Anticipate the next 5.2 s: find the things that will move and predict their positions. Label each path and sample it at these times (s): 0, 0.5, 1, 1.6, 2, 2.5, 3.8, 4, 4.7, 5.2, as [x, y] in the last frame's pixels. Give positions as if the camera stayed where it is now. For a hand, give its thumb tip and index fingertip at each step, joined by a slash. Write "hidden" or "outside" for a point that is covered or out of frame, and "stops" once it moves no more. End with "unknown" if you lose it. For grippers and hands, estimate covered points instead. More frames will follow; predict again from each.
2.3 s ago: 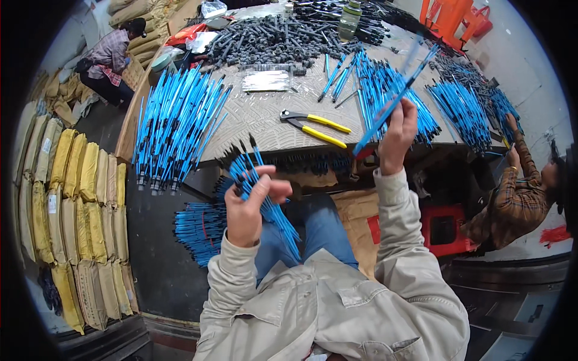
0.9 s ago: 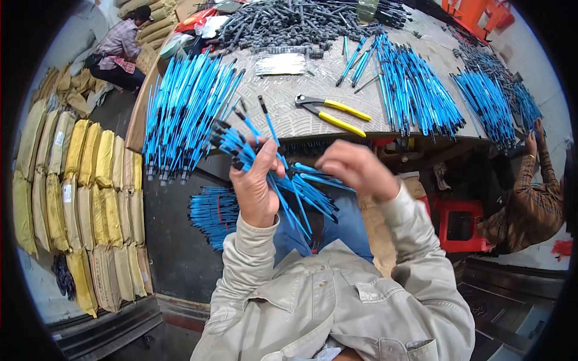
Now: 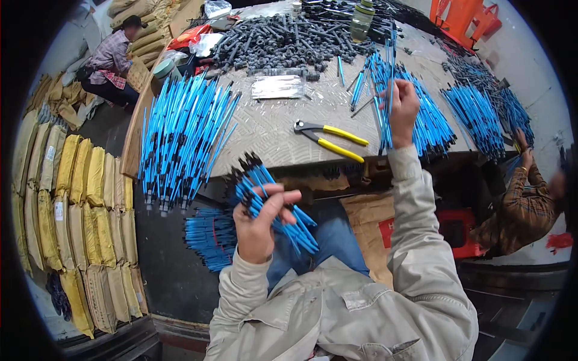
bundle of blue umbrella ribs: [269, 203] [283, 258] [318, 306] [365, 280] [363, 285] [372, 279] [300, 169] [290, 163] [283, 181] [273, 185]
blue umbrella rib with black tips: [392, 86] [304, 187] [319, 203] hidden hidden hidden hidden hidden hidden hidden
left hand: [276, 200]/[279, 188] [292, 252]/[299, 224] [343, 306]/[343, 286] [372, 286]/[376, 275] [371, 289]/[375, 280] [398, 319]/[407, 298] [318, 197]/[327, 183] [310, 186]/[317, 170] [294, 194]/[305, 185] [285, 195]/[293, 190]
right hand: [391, 84]/[387, 87] [342, 250]/[343, 249] [347, 279]/[351, 278] [365, 290]/[366, 281] [362, 294]/[357, 285] [433, 259]/[371, 217] [330, 110]/[305, 96] [324, 132]/[319, 106] [314, 147]/[302, 135] [306, 175]/[302, 166]

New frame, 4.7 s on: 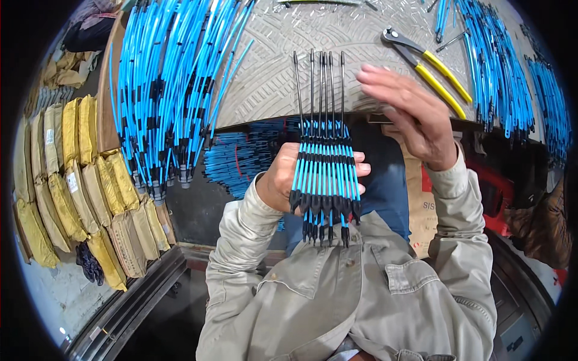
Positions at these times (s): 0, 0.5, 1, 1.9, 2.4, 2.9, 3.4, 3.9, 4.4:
bundle of blue umbrella ribs: [325, 167] [308, 178] [258, 201] [323, 195] [317, 152] [329, 136] [342, 192] [350, 214] [414, 228]
blue umbrella rib with black tips: hidden hidden [309, 178] outside outside stops
blue umbrella rib with black tips: hidden hidden hidden [487, 20] [440, 3] [478, 16] [444, 204] [513, 273] [462, 250]
left hand: [343, 191]/[362, 180] [330, 211]/[346, 208] [264, 261]/[284, 252] [340, 226]/[356, 176] [342, 191]/[371, 151] [368, 172]/[381, 159] [359, 183]/[381, 155] [375, 202]/[393, 174] [444, 228]/[452, 207]
right hand: [383, 111]/[363, 89] [358, 142]/[355, 131] [354, 161]/[352, 155] [494, 44]/[490, 24] outside [481, 14]/[474, 16] [453, 226]/[441, 224] [496, 280]/[489, 279] [473, 262]/[472, 262]

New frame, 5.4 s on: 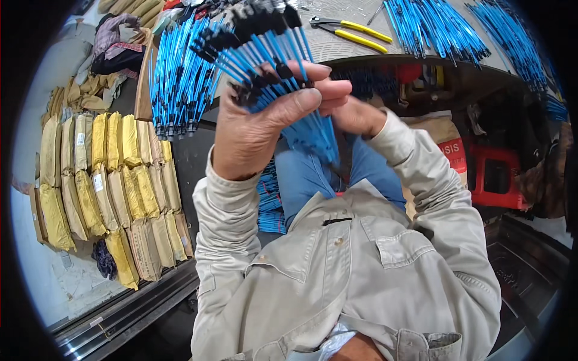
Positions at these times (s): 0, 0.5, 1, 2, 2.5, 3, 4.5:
bundle of blue umbrella ribs: [280, 86] [270, 96] [276, 147] [270, 57] [269, 56] [272, 53] [274, 43]
thin silver wire: hidden hidden hidden hidden [267, 8] [291, 11] [287, 28]
left hand: [307, 94]/[315, 72] [262, 63]/[286, 43] [281, 175]/[308, 154] [281, 65]/[289, 55] [278, 57]/[291, 53] [290, 56]/[297, 48] [292, 51]/[297, 43]
right hand: [314, 79]/[286, 101] [347, 142]/[289, 154] [353, 64]/[269, 73] outside [266, 4]/[269, 2] [299, 9]/[293, 8] [301, 31]/[291, 19]

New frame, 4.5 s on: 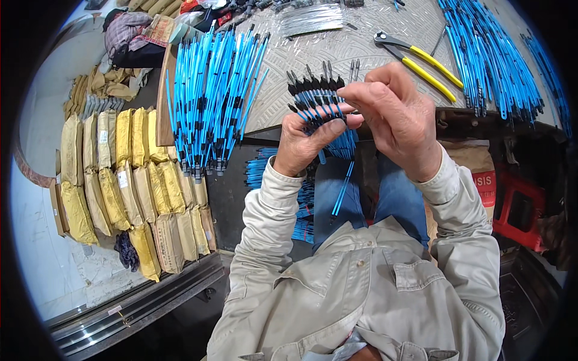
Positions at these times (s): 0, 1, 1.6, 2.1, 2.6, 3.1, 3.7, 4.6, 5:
thin silver wire: [341, 101] [325, 105] [323, 107] [325, 107] [316, 108] [315, 108] [314, 112] [304, 118] [304, 119]
left hand: [343, 126]/[349, 109] [330, 115]/[341, 113] [325, 116]/[334, 119] [327, 121]/[336, 125] [326, 125]/[334, 123] [330, 127]/[342, 124] [332, 133]/[340, 134] [321, 123]/[319, 144] [324, 125]/[323, 142]
right hand: [358, 105]/[348, 90] [354, 105]/[344, 93] [356, 107]/[345, 98] [355, 109]/[345, 96] [350, 113]/[337, 99] [346, 110]/[337, 98] [339, 122]/[314, 103] [354, 120]/[309, 108] [353, 122]/[311, 108]

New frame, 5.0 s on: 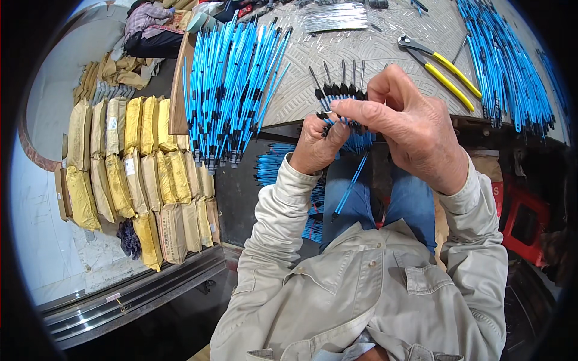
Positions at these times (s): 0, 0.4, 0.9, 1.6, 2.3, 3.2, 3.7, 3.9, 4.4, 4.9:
bundle of blue umbrella ribs: [343, 108] [343, 114] [346, 112] [340, 116] [344, 110] [341, 115] [337, 115] [334, 114] [339, 114] [335, 117]
thin silver wire: [332, 114] [328, 117] [343, 112] [339, 115] [338, 110] [336, 115] [337, 117] [338, 118] [339, 123] [338, 128]
thin silver wire: hidden hidden [329, 20] [337, 25] [373, 80] [360, 90] [360, 94] [358, 96] [352, 94] [345, 99]
left hand: [348, 122]/[344, 140] [370, 132]/[369, 123] [371, 136]/[375, 121] [363, 142]/[367, 129] [369, 135]/[374, 125] [366, 143]/[371, 130] [364, 144]/[369, 127] [364, 144]/[369, 127] [364, 142]/[369, 124] [360, 145]/[367, 127]
right hand: [379, 121]/[341, 103] [365, 124]/[335, 108] [330, 15]/[332, 11] [348, 10]/[343, 20] [403, 92]/[377, 79] [391, 96]/[368, 85] [377, 97]/[371, 87] [372, 98]/[375, 92] [356, 99]/[361, 89] [348, 114]/[346, 95]

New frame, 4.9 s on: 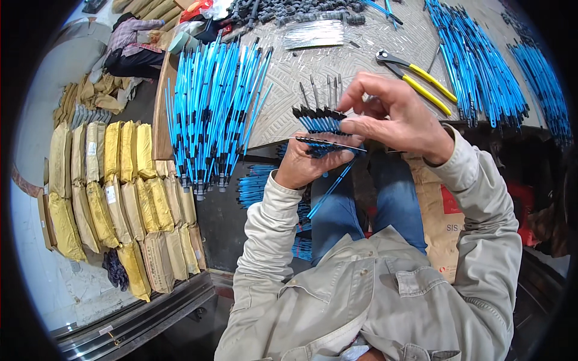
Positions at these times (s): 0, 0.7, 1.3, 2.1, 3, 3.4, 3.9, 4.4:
bundle of blue umbrella ribs: [325, 133] [326, 135] [319, 136] [318, 136] [314, 139] [314, 139] [315, 140] [318, 145]
thin silver wire: [329, 143] [332, 148] [326, 148] [324, 149] [318, 149] [320, 151] [326, 154] [321, 152]
thin silver wire: [338, 114] [334, 115] [323, 116] [316, 118] [311, 118] [314, 121] [313, 123] [311, 132]
left hand: [351, 158]/[356, 141] [356, 163]/[354, 150] [350, 162]/[353, 147] [348, 166]/[351, 151] [346, 164]/[348, 149] [345, 165]/[346, 150] [348, 167]/[351, 153] [346, 172]/[353, 156]
right hand: [342, 128]/[339, 110] [349, 120]/[343, 112] [335, 122]/[337, 112] [336, 122]/[331, 114] [327, 120]/[324, 113] [331, 123]/[328, 116] [324, 125]/[324, 114] [327, 141]/[314, 128]

